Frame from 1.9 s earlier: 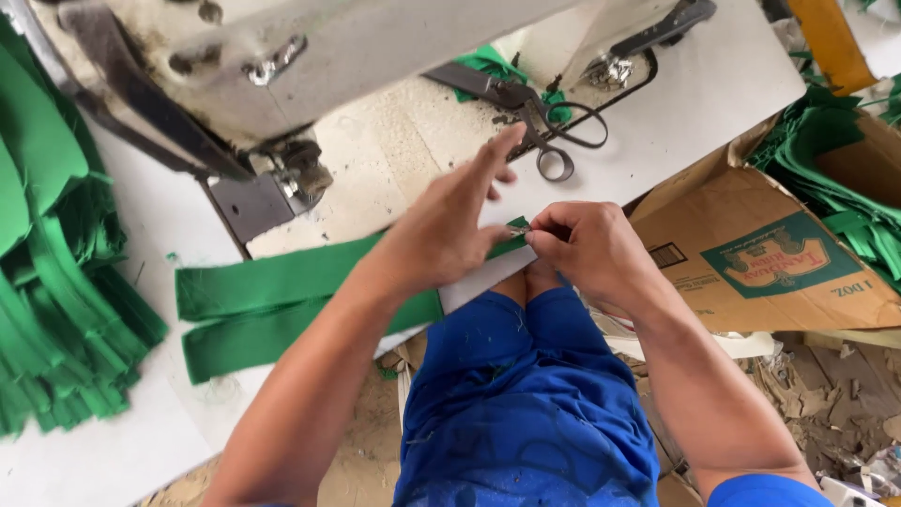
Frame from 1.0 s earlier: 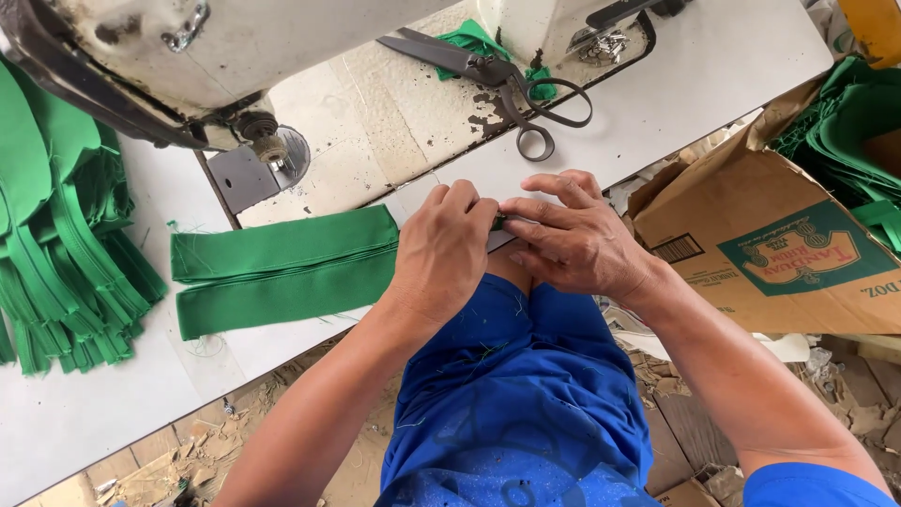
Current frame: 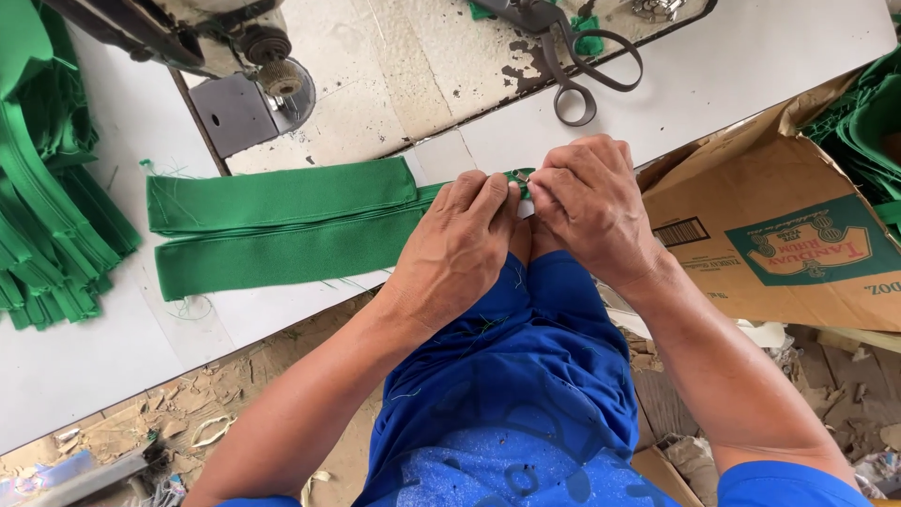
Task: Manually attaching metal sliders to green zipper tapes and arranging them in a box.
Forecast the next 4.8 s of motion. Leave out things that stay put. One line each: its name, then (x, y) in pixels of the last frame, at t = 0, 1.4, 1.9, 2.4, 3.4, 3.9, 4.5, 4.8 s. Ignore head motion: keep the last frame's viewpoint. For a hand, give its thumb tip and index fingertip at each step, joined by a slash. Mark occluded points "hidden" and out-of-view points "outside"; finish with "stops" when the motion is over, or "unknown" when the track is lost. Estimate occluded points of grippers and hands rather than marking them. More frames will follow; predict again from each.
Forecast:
small metal zipper slider: (521, 179) hidden (537, 187) stops
left hand: (506, 212)/(511, 191) (516, 210)/(514, 189) (507, 224)/(505, 208) (510, 226)/(502, 217) (508, 221)/(510, 200) (516, 215)/(511, 204) (525, 208)/(512, 201) (540, 210)/(512, 201)
right hand: (530, 179)/(536, 185) (558, 175)/(509, 162) (546, 186)/(547, 184) (532, 170)/(528, 173) (545, 182)/(540, 176) (540, 188)/(552, 193) (540, 188)/(538, 178) (543, 192)/(544, 182)

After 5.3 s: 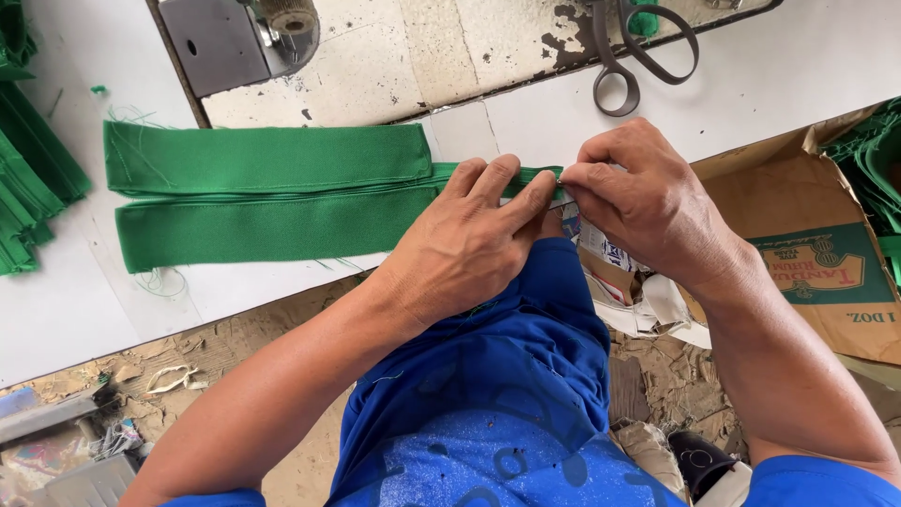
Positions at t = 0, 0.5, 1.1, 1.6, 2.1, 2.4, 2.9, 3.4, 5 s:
left hand: (535, 222)/(553, 198) (541, 218)/(542, 200) (522, 220)/(540, 190) (543, 221)/(541, 198) (561, 193)/(535, 209) (541, 184)/(538, 180) (534, 185)/(533, 165) (536, 188)/(537, 159) (420, 296)/(422, 266)
right hand: (567, 182)/(566, 175) (560, 184)/(559, 180) (579, 189)/(579, 192) (585, 195)/(572, 194) (582, 219)/(571, 203) (579, 218)/(581, 214) (557, 214)/(569, 207) (562, 212)/(556, 199) (465, 290)/(452, 278)

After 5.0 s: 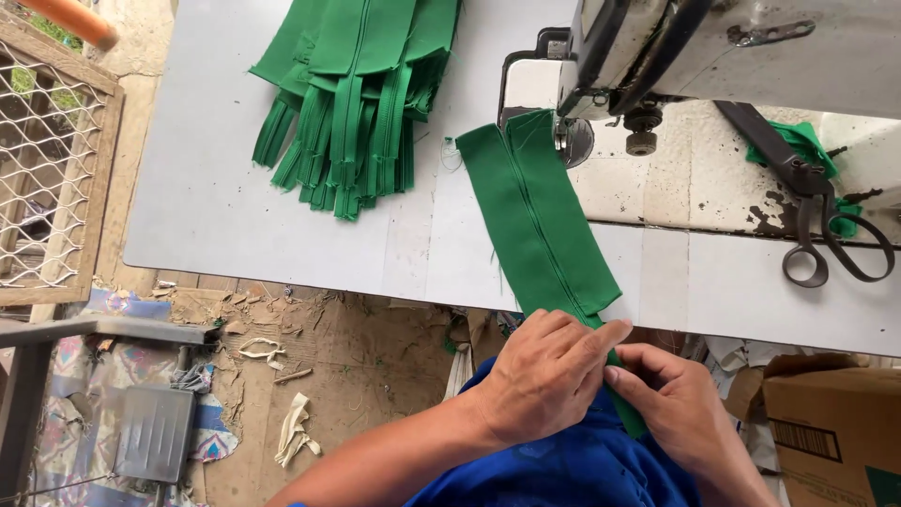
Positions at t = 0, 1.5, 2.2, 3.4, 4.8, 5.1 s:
green fabric zipper panel: (552, 251) (550, 342) (569, 337) outside outside hidden
small metal zipper slider: hidden (536, 227) (576, 240) hidden hidden hidden
left hand: (603, 348)/(625, 323) (552, 268)/(539, 252) (592, 299)/(583, 266) outside (895, 360)/outside outside
right hand: (608, 371)/(596, 358) (604, 431)/(619, 376) (587, 347)/(614, 264) (632, 261)/(657, 238) outside outside

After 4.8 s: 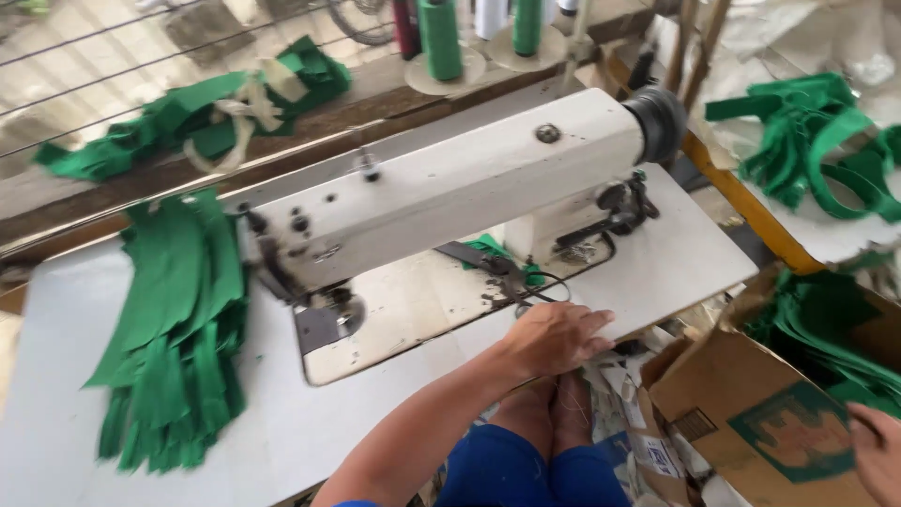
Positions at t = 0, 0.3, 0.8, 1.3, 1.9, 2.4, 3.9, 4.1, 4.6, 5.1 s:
green fabric zipper panel: hidden hidden hidden (888, 372) outside (622, 422) (600, 373) (589, 383) (575, 319) (557, 320)
left hand: (608, 344)/(610, 313) (599, 343)/(596, 329) (603, 347)/(601, 330) (603, 344)/(599, 331) (606, 345)/(603, 330) (604, 417)/(651, 336) (623, 351)/(631, 340) (623, 351)/(631, 350) (513, 242)/(510, 237) (464, 234)/(463, 233)
right hand: (854, 412)/(847, 398) outside outside outside outside (679, 439)/(665, 449) (672, 289)/(679, 296) (691, 359)/(673, 360) (701, 353)/(682, 366) (679, 406)/(636, 405)

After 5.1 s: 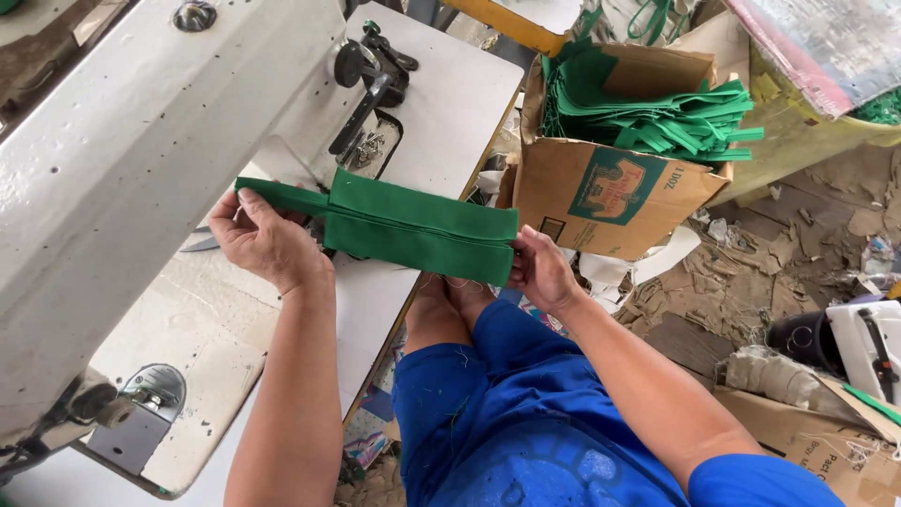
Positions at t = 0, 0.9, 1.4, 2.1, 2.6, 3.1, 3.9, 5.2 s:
green fabric zipper panel: (394, 224) (493, 242) (482, 268) (479, 269) (487, 276) (483, 288) (484, 304) (455, 333)
small metal zipper slider: hidden hidden hidden hidden hidden (514, 252) (519, 271) hidden
left hand: (236, 200)/(236, 201) (486, 243)/(490, 238) (484, 238)/(493, 239) (499, 244)/(498, 242) (503, 255)/(506, 249) (503, 262)/(504, 259) (511, 278)/(519, 274) (499, 278)/(514, 276)
right hand: (530, 226)/(502, 249) (513, 250)/(503, 229) (493, 234)/(494, 248) (524, 208)/(503, 201) (525, 226)/(523, 222) (531, 257)/(522, 239) (513, 286)/(523, 271) (518, 274)/(520, 273)

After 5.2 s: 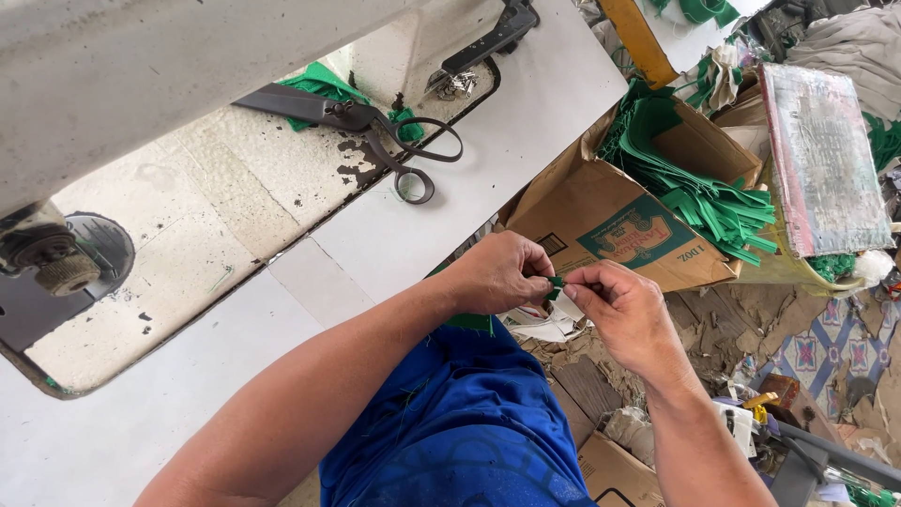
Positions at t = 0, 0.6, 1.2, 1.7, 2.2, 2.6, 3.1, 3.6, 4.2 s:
green fabric zipper panel: (473, 323) (476, 323) (500, 310) (518, 264) (519, 264) (523, 269) (525, 273) (527, 278) (541, 258)
small metal zipper slider: hidden hidden (562, 258) (557, 219) (555, 220) (553, 226) (555, 229) (556, 235) (559, 238)
left hand: (547, 287)/(560, 291) (542, 283)/(554, 289) (573, 277)/(575, 276) (569, 238)/(573, 228) (554, 228)/(565, 219) (554, 227)/(564, 228) (560, 233)/(568, 238) stops
right hand: (563, 290)/(564, 289) (563, 290)/(564, 289) (569, 260)/(568, 235) (567, 241)/(575, 231) (563, 230)/(556, 232) (558, 242)/(559, 248) (561, 246)/(565, 259) (562, 250)/(566, 256) (567, 243)/(562, 251)

